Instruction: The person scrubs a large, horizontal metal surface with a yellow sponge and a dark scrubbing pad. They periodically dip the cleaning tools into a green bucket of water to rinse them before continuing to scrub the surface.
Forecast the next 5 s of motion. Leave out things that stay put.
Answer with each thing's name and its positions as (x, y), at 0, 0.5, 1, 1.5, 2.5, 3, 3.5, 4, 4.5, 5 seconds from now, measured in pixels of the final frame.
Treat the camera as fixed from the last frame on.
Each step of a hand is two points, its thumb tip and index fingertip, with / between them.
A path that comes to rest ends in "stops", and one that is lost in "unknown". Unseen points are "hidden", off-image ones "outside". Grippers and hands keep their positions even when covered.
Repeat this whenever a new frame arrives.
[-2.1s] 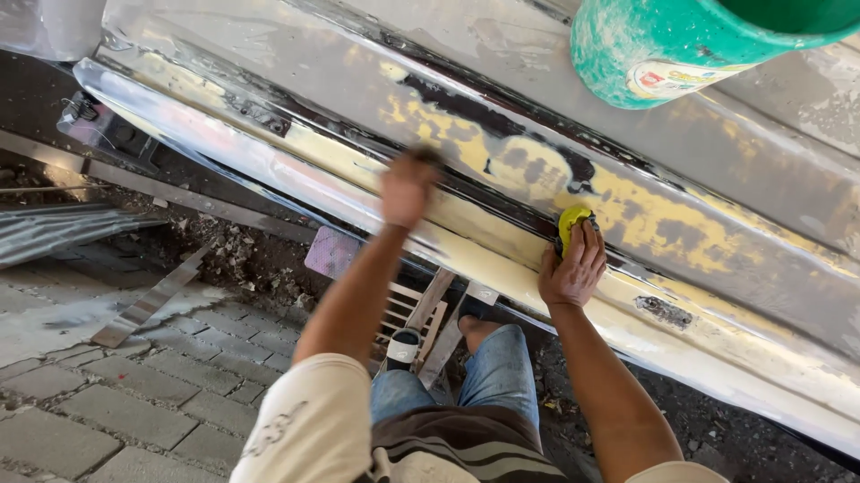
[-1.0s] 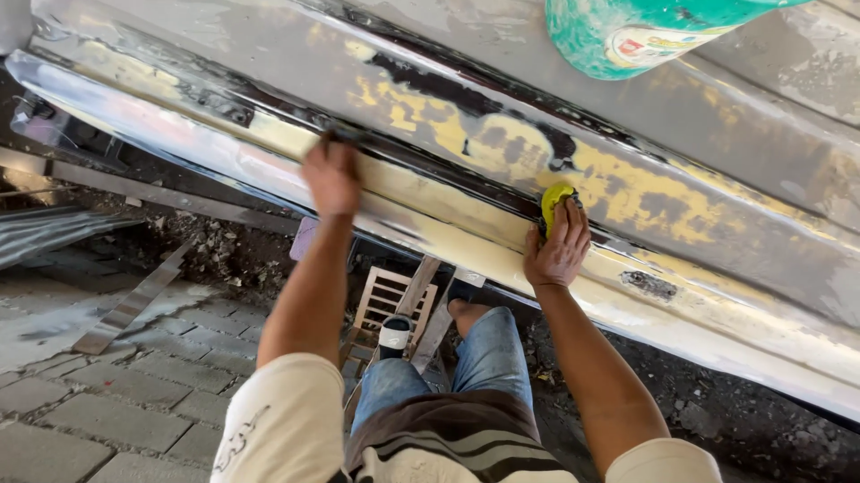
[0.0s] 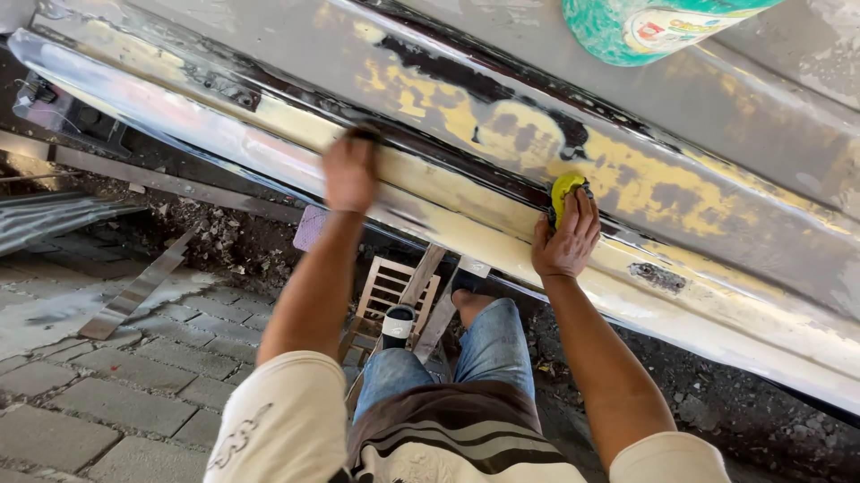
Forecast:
yellow and gray sponge: (570, 193) (559, 184) (533, 160) (529, 158) (419, 106) (410, 101) (493, 111) (569, 141) (567, 143) (560, 142)
dark scrubbing pad: (364, 133) (475, 138) (469, 160) (455, 157) (652, 195) (690, 222) (702, 219) (740, 226) (751, 218) (745, 206)
left hand: (373, 152)/(369, 133) (480, 158)/(470, 134) (475, 169)/(470, 149) (464, 174)/(458, 146) (437, 100)/(417, 63) (430, 93)/(394, 64) (515, 121)/(492, 75) (574, 160)/(577, 121) (572, 158)/(574, 118) (567, 159)/(568, 119)
right hand: (544, 216)/(571, 193) (546, 195)/(568, 174) (487, 184)/(481, 132) (465, 185)/(465, 164) (638, 195)/(649, 193) (675, 222)/(694, 222) (684, 223)/(702, 220) (728, 224)/(750, 222) (737, 214)/(760, 228) (732, 201)/(744, 200)

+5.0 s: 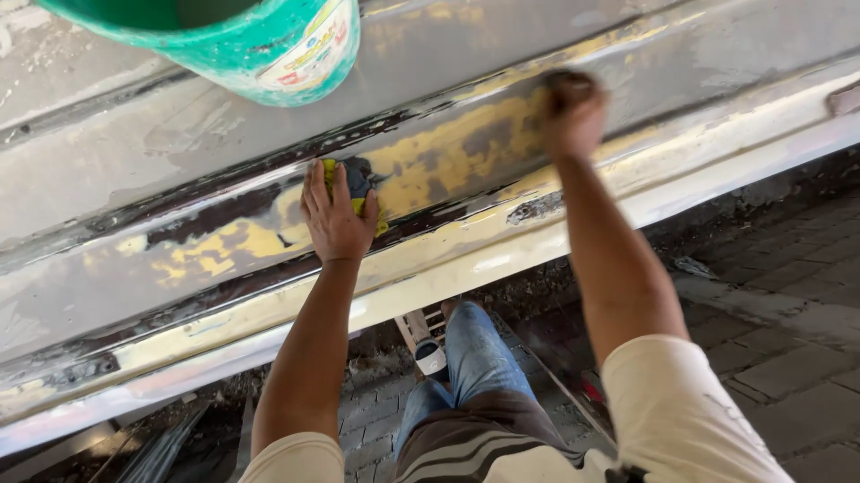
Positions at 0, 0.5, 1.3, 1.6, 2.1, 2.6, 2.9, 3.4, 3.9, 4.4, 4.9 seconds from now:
dark scrubbing pad: (562, 86) (545, 92) (458, 120) (564, 95) (564, 108) (598, 119) (446, 169) (440, 183) (431, 170) (455, 169) (467, 170)
right hand: (548, 92)/(558, 81) (531, 101)/(539, 91) (447, 134)/(451, 117) (552, 101)/(559, 88) (526, 120)/(534, 103) (574, 128)/(580, 121) (449, 181)/(443, 185) (439, 195)/(441, 194) (439, 183)/(443, 188) (457, 185)/(461, 186) (471, 182)/(476, 181)

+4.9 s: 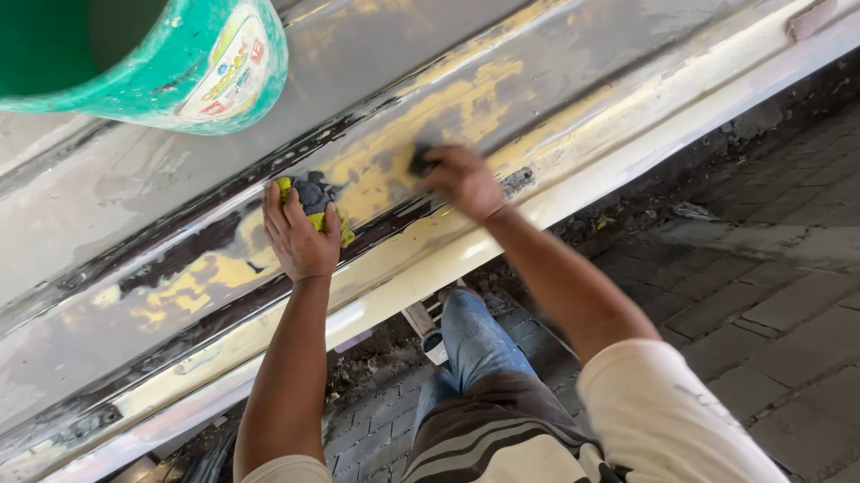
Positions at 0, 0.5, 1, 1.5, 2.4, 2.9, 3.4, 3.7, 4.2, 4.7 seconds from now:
yellow and gray sponge: (312, 200) (308, 195) (304, 198) (302, 196) (322, 195) (366, 181) (335, 187) (337, 187) (335, 185) (330, 183)
dark scrubbing pad: (423, 161) (404, 168) (419, 164) (427, 176) (397, 201) (420, 199) (412, 193) (456, 161) (415, 190) (402, 195)
left hand: (325, 204)/(289, 190) (323, 203)/(287, 189) (319, 203)/(283, 189) (320, 203)/(283, 190) (342, 201)/(309, 186) (373, 186)/(351, 161) (344, 195)/(320, 174) stops
right hand: (430, 172)/(434, 171) (408, 189)/(413, 186) (434, 175)/(434, 176) (433, 190)/(420, 179) (427, 202)/(409, 192) (430, 189)/(415, 191) (426, 198)/(411, 194) (464, 173)/(443, 162) (421, 207)/(400, 194) (414, 205)/(399, 195)

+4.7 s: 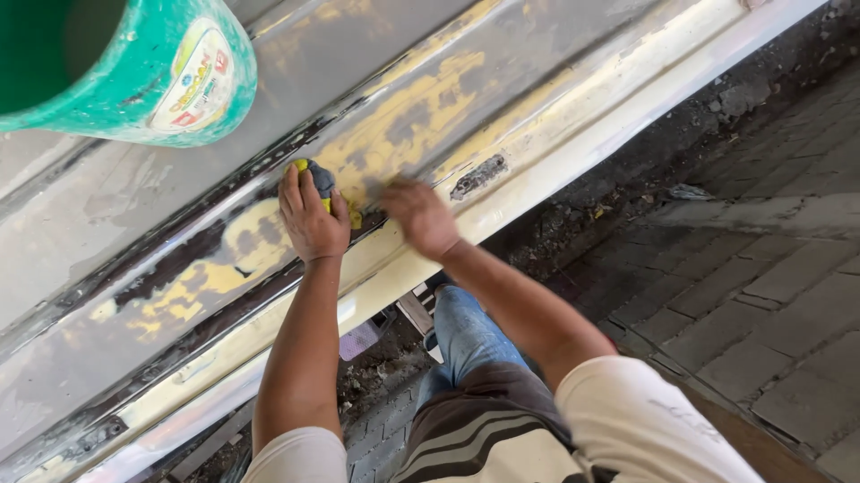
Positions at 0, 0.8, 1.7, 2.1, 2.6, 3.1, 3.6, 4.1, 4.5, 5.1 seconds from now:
yellow and gray sponge: (320, 184) (319, 190) (323, 186) (320, 188) (325, 184) (318, 185) (319, 182) (317, 184) (319, 176) (451, 126)
dark scrubbing pad: (391, 192) (499, 115) (503, 110) (498, 117) (514, 105) (507, 106) (506, 104) (498, 111) (494, 116) (518, 129)
left hand: (334, 191)/(308, 172) (336, 194)/(307, 175) (337, 193)/(309, 175) (335, 192)/(306, 174) (338, 191)/(308, 173) (332, 190)/(304, 172) (337, 190)/(307, 172) (334, 191)/(305, 174) (344, 184)/(317, 165) (452, 153)/(455, 128)
right hand: (403, 201)/(388, 192) (502, 119)/(486, 116) (502, 121)/(494, 113) (501, 116)/(481, 119) (491, 128)/(472, 122) (515, 111)/(504, 99) (499, 119)/(484, 112) (498, 123)/(491, 113) (505, 138)/(481, 114) (515, 144)/(518, 123)

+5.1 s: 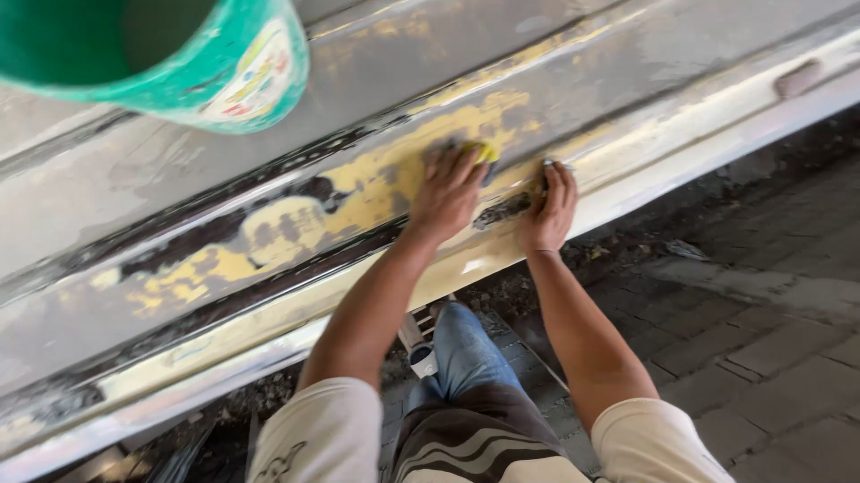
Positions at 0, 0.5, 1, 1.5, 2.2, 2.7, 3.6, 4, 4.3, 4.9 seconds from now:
yellow and gray sponge: (481, 160) (399, 159) (368, 143) (261, 198) (174, 257) (173, 255) (235, 227) (225, 226) stops
dark scrubbing pad: (547, 173) (557, 173) (551, 175) (552, 176) (512, 126) (329, 186) (355, 166) (458, 125) (340, 178) (412, 137)
left hand: (477, 186)/(484, 162) (440, 188)/(411, 156) (385, 170)/(372, 142) (288, 211)/(264, 195) (204, 262)/(173, 253) (201, 263)/(169, 254) (264, 236)/(230, 224) stops
right hand: (541, 188)/(548, 167) (546, 181)/(555, 163) (544, 184)/(553, 164) (546, 182)/(556, 165) (521, 144)/(512, 124) (342, 202)/(318, 193) (357, 184)/(343, 167) (455, 148)/(446, 125) (345, 192)/(327, 181) (421, 150)/(404, 137)

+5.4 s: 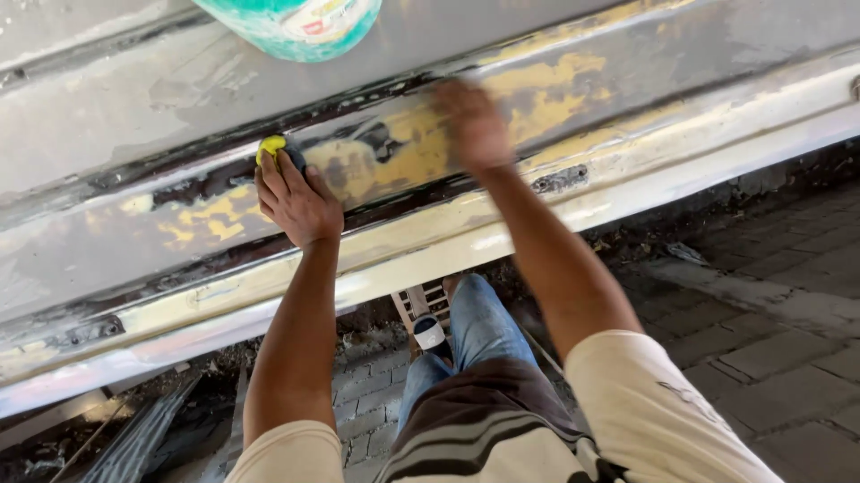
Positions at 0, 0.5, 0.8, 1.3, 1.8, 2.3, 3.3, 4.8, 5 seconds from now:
yellow and gray sponge: (279, 153) (279, 151) (283, 154) (282, 152) (279, 156) (279, 157) (285, 157) (292, 221) (295, 214)
dark scrubbing pad: (450, 93) (451, 90) (410, 106) (446, 94) (494, 132) (465, 166) (530, 185) (466, 218) (516, 198)
left hand: (313, 169)/(281, 151) (311, 170)/(279, 152) (312, 171)/(278, 153) (309, 170)/(276, 153) (308, 170)/(274, 154) (309, 170)/(275, 154) (311, 175)/(285, 154) (330, 238)/(295, 215) (337, 240)/(300, 218)
right hand: (452, 120)/(435, 96) (459, 121)/(442, 91) (411, 130)/(402, 102) (442, 117)/(438, 91) (497, 151)/(487, 131) (470, 197)/(464, 168) (540, 205)/(533, 180) (482, 235)/(457, 221) (515, 210)/(505, 202)

